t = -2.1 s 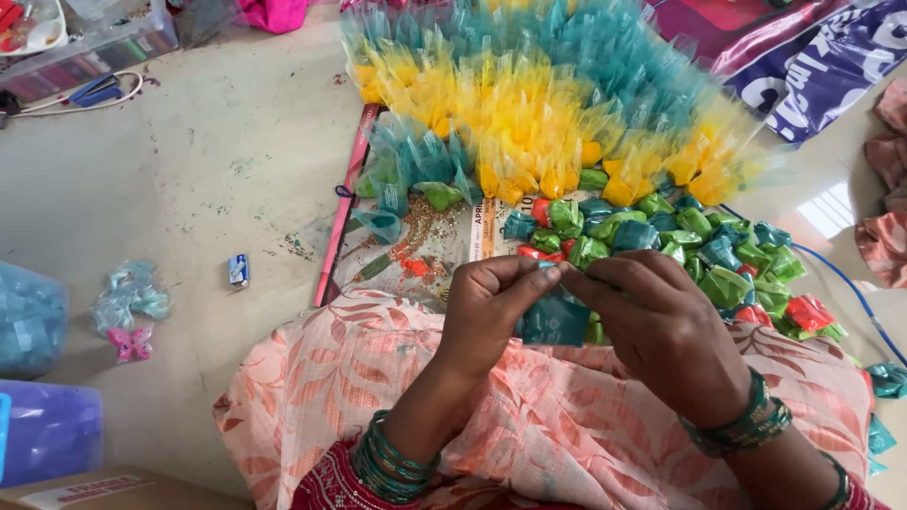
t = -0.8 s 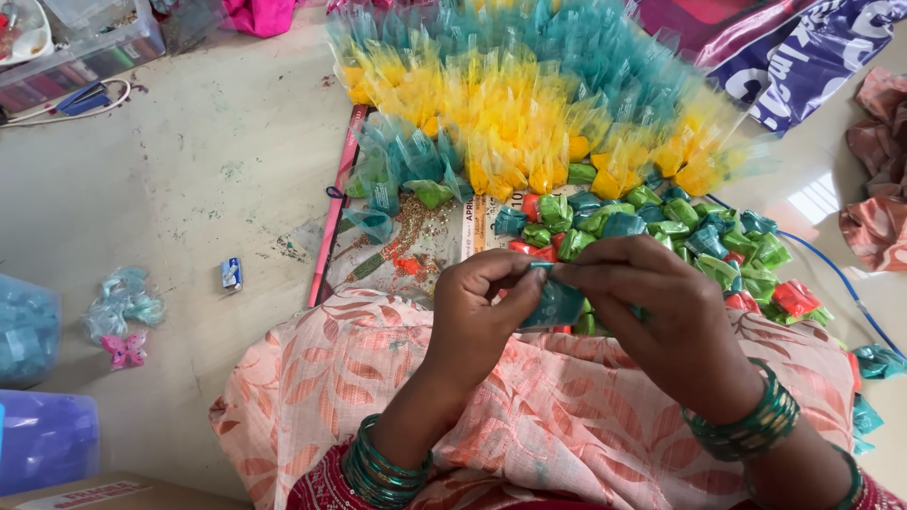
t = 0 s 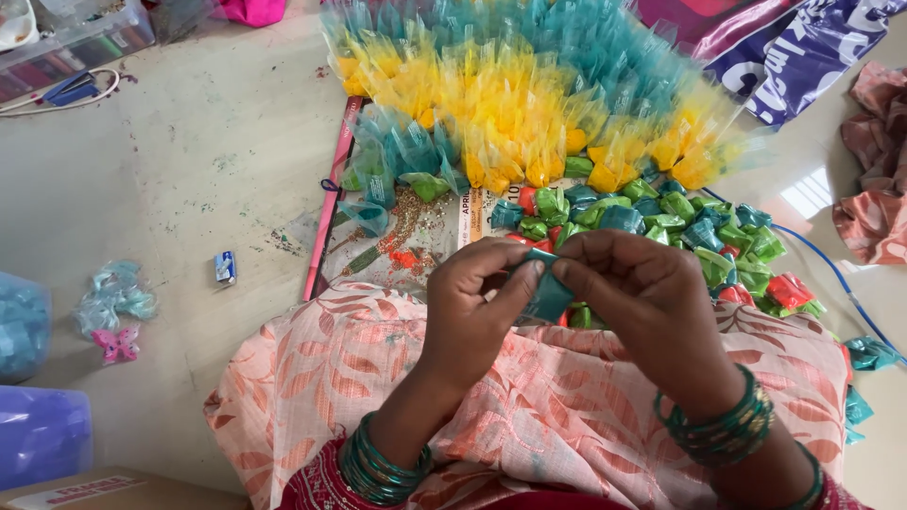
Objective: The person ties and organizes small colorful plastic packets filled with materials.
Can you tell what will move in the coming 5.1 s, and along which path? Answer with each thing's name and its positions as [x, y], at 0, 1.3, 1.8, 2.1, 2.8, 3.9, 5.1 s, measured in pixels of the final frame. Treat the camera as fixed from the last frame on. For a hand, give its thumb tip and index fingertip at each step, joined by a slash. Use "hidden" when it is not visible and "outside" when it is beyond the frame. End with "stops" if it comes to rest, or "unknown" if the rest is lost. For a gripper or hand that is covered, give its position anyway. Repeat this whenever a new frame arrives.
teal powder packet: [547, 290] [521, 302] [529, 293] [541, 300] [518, 276] [393, 246] [482, 275]
small metal stapler: hidden hidden hidden hidden hidden [453, 305] [523, 314]
left hand: [537, 270]/[537, 263] [512, 265]/[521, 265] [528, 276]/[526, 275] [526, 281]/[532, 271] [541, 283]/[535, 261] [397, 232]/[403, 221] [503, 278]/[507, 269]
right hand: [571, 272]/[564, 257] [552, 317]/[534, 282] [564, 325]/[546, 286] [573, 299]/[565, 275] [554, 291]/[549, 273] [449, 319]/[470, 290] [516, 338]/[509, 297]

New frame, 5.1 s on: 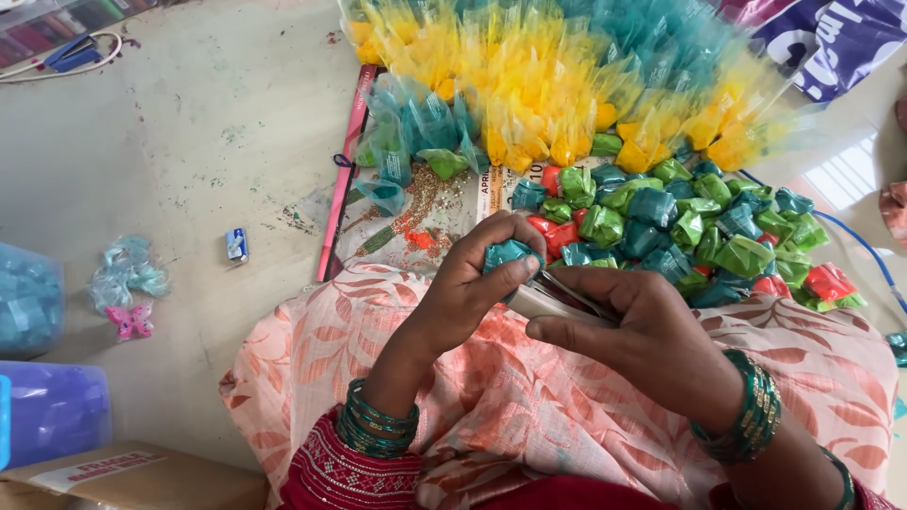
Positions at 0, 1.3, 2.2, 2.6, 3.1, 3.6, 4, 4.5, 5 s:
teal powder packet: [510, 261] [515, 258] [462, 248] [744, 246] hidden hidden hidden hidden hidden
green powder packet: [444, 163] [444, 163] [444, 163] [444, 163] [444, 163] [463, 218] [492, 250] [508, 254] [491, 246]
small metal stapler: [553, 302] [561, 295] [484, 299] [484, 299] [484, 299] [484, 299] hidden hidden hidden
left hand: [533, 264]/[537, 255] [529, 260]/[534, 246] [436, 236]/[453, 237] [483, 251]/[498, 248] [429, 243]/[435, 231] [423, 236]/[432, 234] [479, 244]/[490, 227] [482, 234]/[497, 219] [462, 230]/[480, 208]
right hand: [546, 329]/[537, 283] [542, 310]/[559, 264] [472, 263]/[479, 248] [751, 244]/[764, 243] [467, 193]/[464, 152] [488, 190]/[486, 184] [579, 244]/[581, 214] [566, 262]/[588, 248] [538, 265]/[562, 239]

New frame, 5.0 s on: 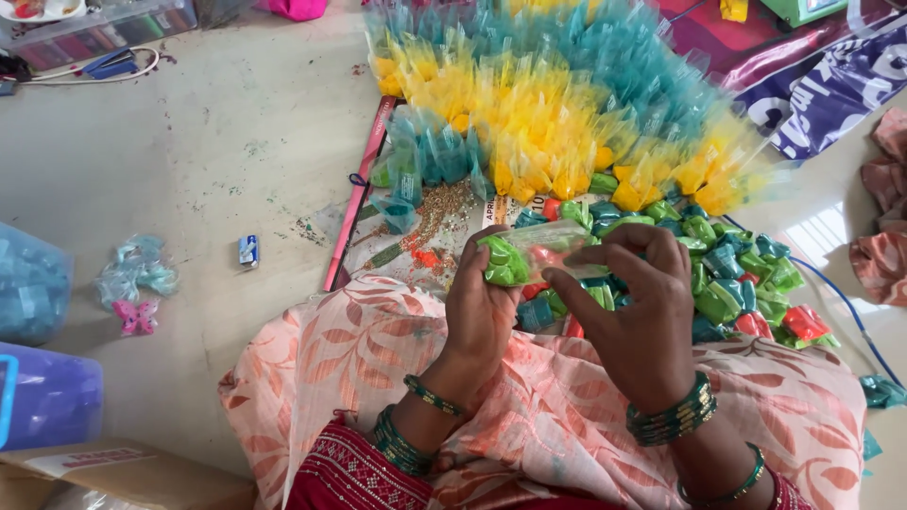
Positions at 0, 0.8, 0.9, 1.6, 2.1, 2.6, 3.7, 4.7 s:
green powder packet: [509, 262] [552, 270] [559, 272] [591, 306] [575, 289] [578, 281] [610, 298] [614, 309]
left hand: [480, 247]/[498, 228] [521, 261]/[527, 251] [532, 269]/[537, 263] [564, 291]/[571, 289] [559, 287]/[572, 290] [563, 278]/[579, 276] [556, 281]/[554, 277] [604, 269]/[600, 264]
right hand: [555, 280]/[578, 257] [566, 245]/[570, 231] [566, 250]/[569, 242] [653, 331]/[650, 302] [681, 282]/[695, 255] [586, 332]/[608, 298] [638, 293]/[647, 283] [637, 298]/[642, 286]

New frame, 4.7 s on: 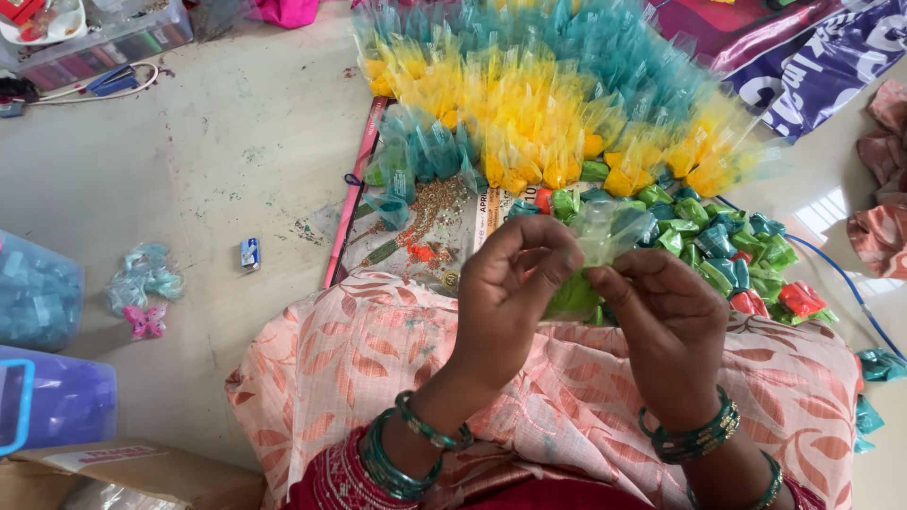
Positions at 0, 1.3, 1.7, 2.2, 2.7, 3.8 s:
left hand: [566, 249]/[563, 244] [579, 264]/[575, 255] [588, 280]/[574, 266] [587, 282]/[576, 268] [569, 264]/[564, 250] [589, 276]/[571, 264]
right hand: [607, 279]/[611, 267] [604, 276]/[605, 254] [632, 265]/[634, 244] [626, 270]/[635, 251] [611, 277]/[613, 254] [607, 286]/[606, 264]

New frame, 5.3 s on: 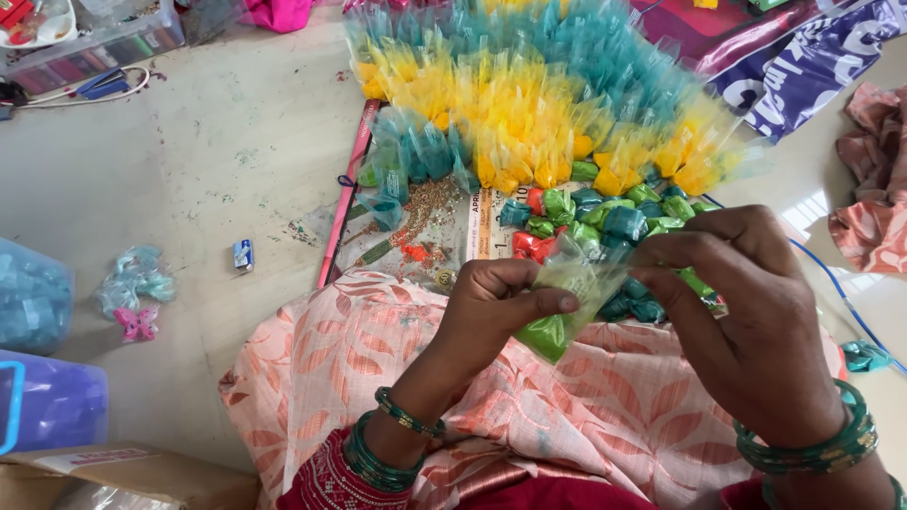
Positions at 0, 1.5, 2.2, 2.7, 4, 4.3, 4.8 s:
green powder packet: [553, 323] [566, 290] [557, 282] [559, 291] [572, 290] [554, 283] [532, 267]
left hand: [565, 305]/[559, 309] [558, 279]/[527, 246] [565, 283]/[538, 277] [519, 237]/[519, 250] [562, 267]/[562, 251] [552, 242]/[538, 193] [517, 225]/[525, 219]
right hand: [650, 278]/[648, 257] [588, 286]/[592, 266] [575, 289]/[576, 270] [579, 286]/[584, 275] [615, 266]/[620, 251] [599, 250]/[603, 211] [569, 228]/[559, 218]

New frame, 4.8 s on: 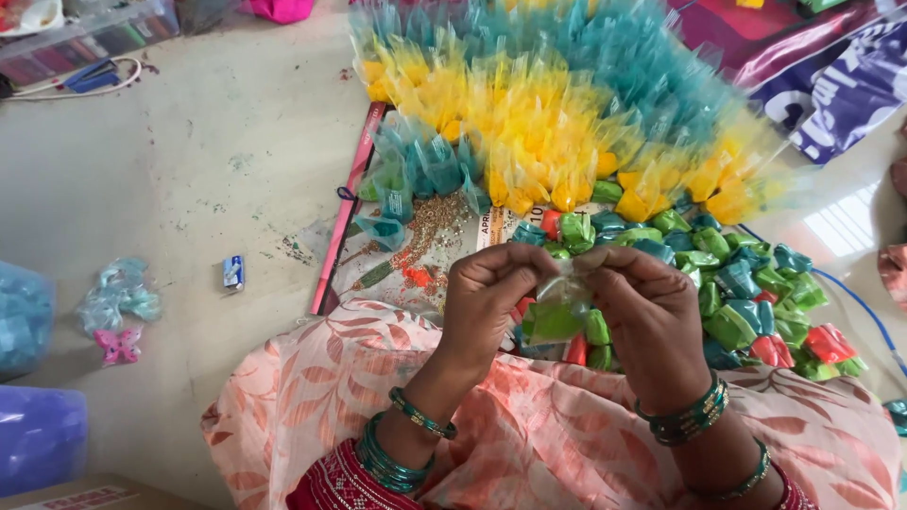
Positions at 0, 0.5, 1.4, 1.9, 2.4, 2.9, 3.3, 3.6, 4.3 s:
right hand: [597, 272]/[585, 261] [569, 271]/[565, 250] [578, 276]/[563, 273] [583, 266]/[564, 247] [580, 271]/[569, 255] [576, 281]/[562, 272] [567, 274]/[555, 257] [571, 268]/[569, 259] [573, 274]/[565, 256]

